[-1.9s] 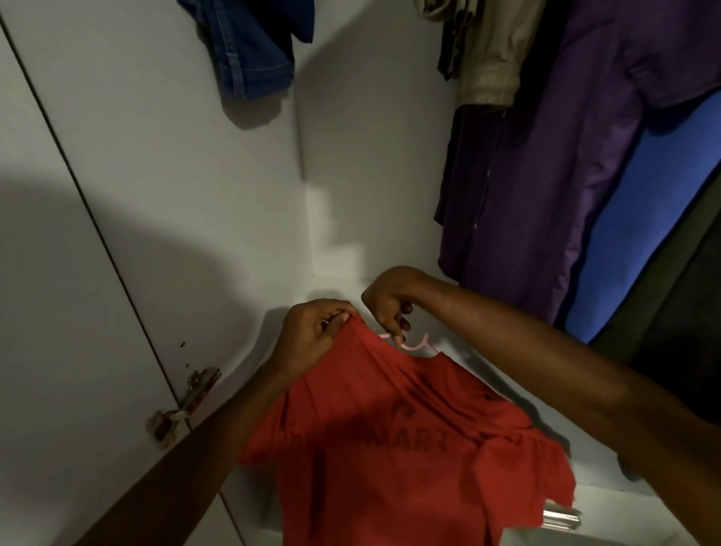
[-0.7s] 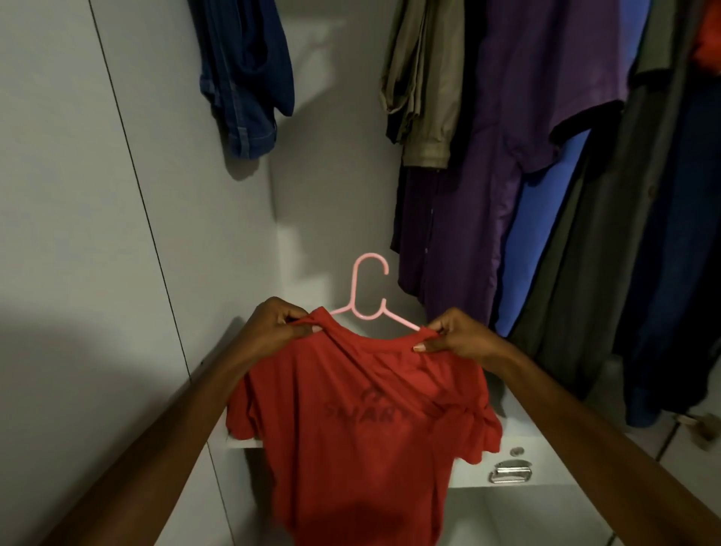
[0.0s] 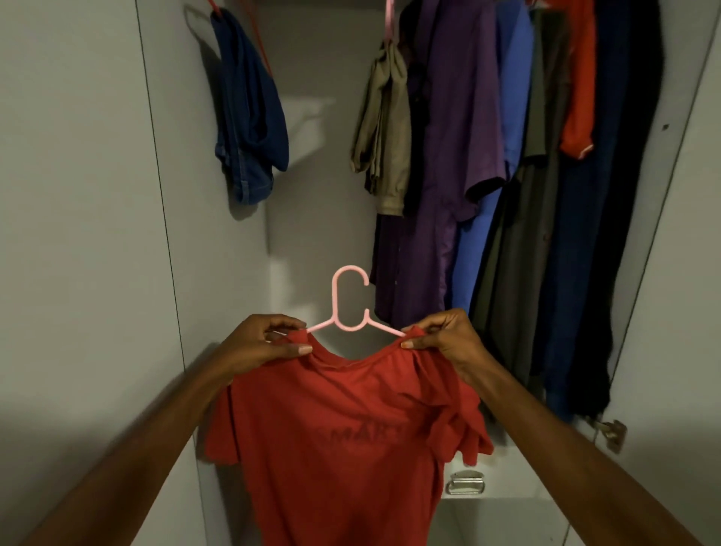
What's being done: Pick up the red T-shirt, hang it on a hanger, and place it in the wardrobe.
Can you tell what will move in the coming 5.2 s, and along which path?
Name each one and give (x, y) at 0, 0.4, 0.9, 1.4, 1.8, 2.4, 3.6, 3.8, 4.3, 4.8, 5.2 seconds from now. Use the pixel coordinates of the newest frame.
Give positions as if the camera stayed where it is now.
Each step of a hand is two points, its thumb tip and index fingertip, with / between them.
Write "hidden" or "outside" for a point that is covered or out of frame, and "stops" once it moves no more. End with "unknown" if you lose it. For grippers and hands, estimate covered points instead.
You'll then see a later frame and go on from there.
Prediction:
red T-shirt: (347, 448) (384, 490) (374, 510) (358, 462) (373, 381) (388, 251) (361, 158) (377, 171) (455, 197) (519, 226) (514, 236)
pink plastic hanger: (350, 321) (383, 337) (383, 320) (372, 252) (362, 200) (358, 84) (330, 33) (337, 58) (360, 139) (408, 190) (441, 160)
khaki trousers on a pink hanger: (383, 126) (383, 126) (383, 126) (383, 126) (383, 126) (383, 126) hidden hidden (396, 110) (384, 127) (381, 137)
left hand: (309, 347)/(307, 340) (332, 362)/(331, 361) (320, 349)/(325, 342) (276, 285)/(271, 290) (268, 249)/(259, 263) (299, 166)/(301, 166) (330, 87)/(333, 115) (332, 107)/(332, 137) (355, 77)/(359, 101) (466, 76)/(411, 38) (448, 90)/(425, 44)
right hand: (408, 351)/(410, 334) (461, 362)/(451, 339) (457, 362)/(450, 369) (467, 310)/(459, 323) (462, 256)/(485, 284) (444, 107)/(456, 137) (368, 18)/(383, 18) (380, 46)/(398, 44) (448, 100)/(464, 103) (513, 143)/(532, 137) (536, 131)/(559, 119)

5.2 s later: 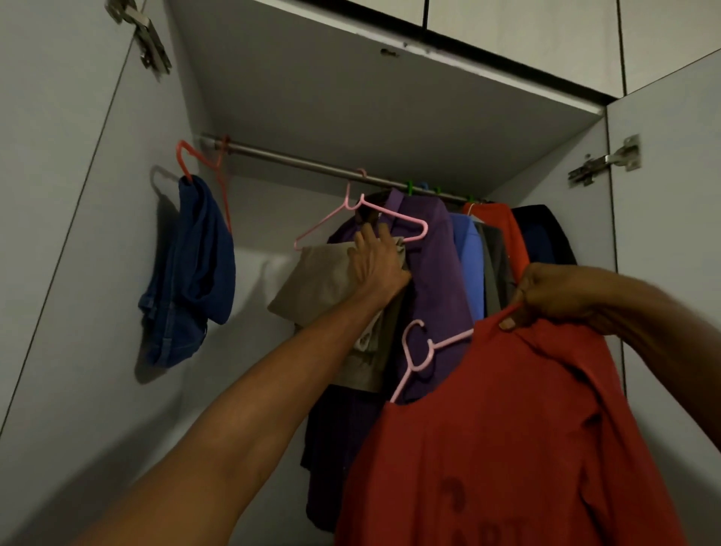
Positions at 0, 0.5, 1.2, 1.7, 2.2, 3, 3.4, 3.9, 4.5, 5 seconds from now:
red T-shirt: (501, 450) (462, 441) (374, 371) (375, 323) (369, 294) (341, 313) (348, 327) (338, 354) (353, 408) (353, 408)
pink plastic hanger: (419, 358) (395, 340) (350, 257) (348, 227) (344, 196) (339, 197) (343, 198) (351, 190) (351, 190) hidden
khaki trousers on a pink hanger: (338, 304) (337, 307) (313, 322) (301, 309) (299, 306) (267, 314) (294, 310) (281, 285) (291, 335) (291, 335)
left hand: (406, 272)/(385, 232) (341, 251)/(346, 226) (339, 255)/(332, 257) (315, 233)/(309, 246) (302, 224)/(302, 233) (288, 225)/(280, 238) (297, 262)/(279, 239) (283, 332)/(261, 290) outside/(223, 499) outside
right hand: (504, 330)/(528, 325) (464, 324)/(487, 320) (387, 242)/(391, 244) (376, 201)/(384, 201) (379, 181)/(385, 178) (368, 204)/(374, 202) (371, 226)/(382, 219) (362, 302)/(396, 269) outside/(373, 481) outside

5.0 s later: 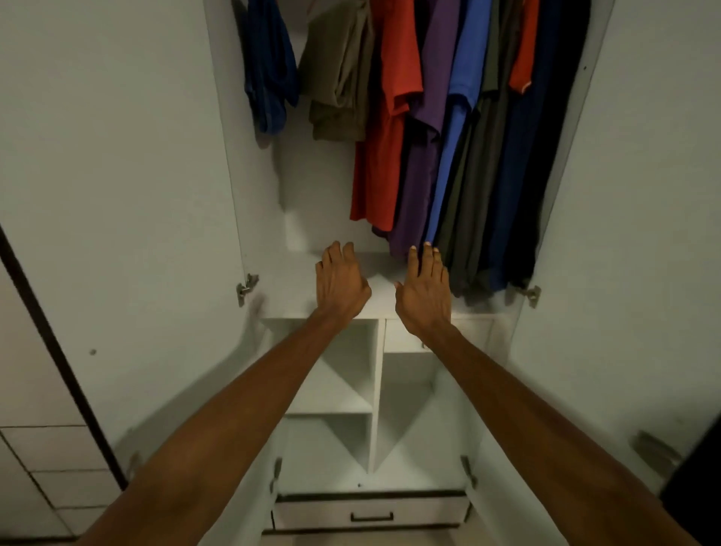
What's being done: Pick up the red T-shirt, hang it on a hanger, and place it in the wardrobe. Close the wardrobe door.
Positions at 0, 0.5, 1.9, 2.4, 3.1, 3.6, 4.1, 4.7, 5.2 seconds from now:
white wardrobe door with keyhole: (625, 270) (625, 270) (581, 286) (528, 266) (488, 230) (486, 225) (487, 229) stops
white wardrobe door with black handle: (130, 236) (130, 236) (130, 236) (130, 236) (130, 236) (130, 236) (130, 236) (130, 236) (157, 284)
left hand: (356, 287)/(350, 255) (480, 396)/(470, 355) (635, 392)/(618, 389) (489, 343)/(480, 346) (404, 285)/(404, 299) (397, 275)/(397, 287) (383, 293)/(382, 289) (200, 440)/(201, 443) (43, 384)/(59, 390)
right hand: (402, 288)/(422, 257) (568, 401)/(589, 371) (620, 409)/(601, 402) (497, 373)/(492, 376) (414, 313)/(413, 319) (407, 304)/(405, 310) (399, 320)/(408, 328) (258, 422)/(267, 408) (100, 466)/(153, 400)

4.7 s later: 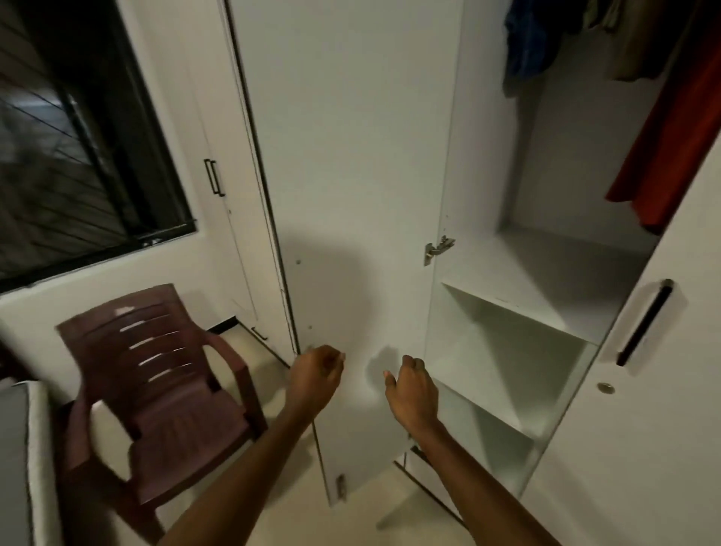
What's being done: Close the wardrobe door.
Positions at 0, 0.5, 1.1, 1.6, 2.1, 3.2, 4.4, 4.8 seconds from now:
white wardrobe door with black handle: (355, 214) (351, 221) (355, 219) (444, 231) (501, 203) (525, 201) (532, 225) (532, 225)
left hand: (339, 357)/(340, 360) (266, 270)/(276, 277) (287, 271)/(302, 277) (420, 314)/(424, 339) (537, 314)/(518, 338) (604, 281)/(587, 302) (569, 324)/(557, 343) (532, 347)/(525, 349)
right hand: (388, 370)/(403, 363) (280, 338)/(323, 311) (281, 338)/(329, 321) (424, 393)/(442, 372) (525, 385)/(536, 382) (562, 368)/(574, 359) (590, 402)/(587, 372) (561, 406)/(561, 384)

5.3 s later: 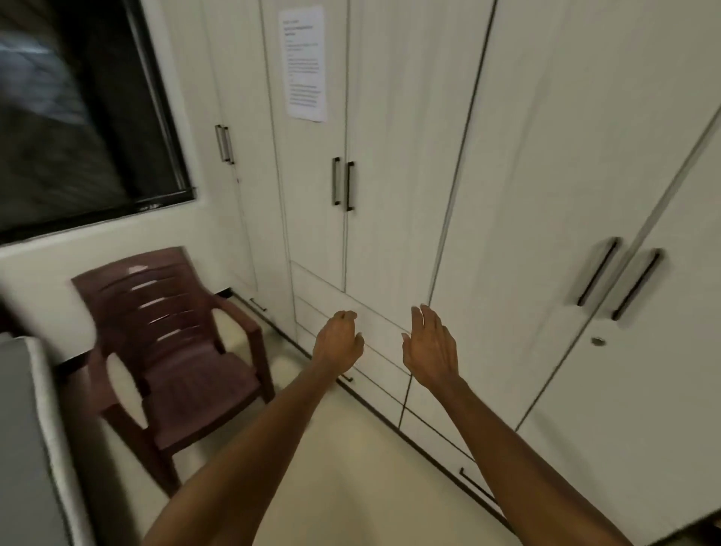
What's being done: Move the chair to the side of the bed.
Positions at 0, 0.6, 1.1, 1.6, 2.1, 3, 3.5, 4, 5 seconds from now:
maroon plastic chair: (175, 360) (175, 360) (175, 360) (175, 360) (166, 360) (163, 352) (143, 325) (130, 310) (124, 303)
left hand: (349, 335)/(343, 315) (145, 395)/(131, 383) (139, 345)/(124, 341) (126, 332)/(112, 332) (114, 360)/(88, 357) (91, 358)/(81, 363) (74, 326)/(66, 329) (61, 308)/(52, 311) (57, 299)/(46, 302)
right hand: (399, 345)/(408, 319) (217, 361)/(224, 334) (197, 312)/(203, 297) (198, 312)/(205, 300) (209, 324)/(221, 308) (211, 312)/(220, 297) (188, 291)/(197, 278) (170, 276)/(179, 264) (163, 272)/(172, 259)

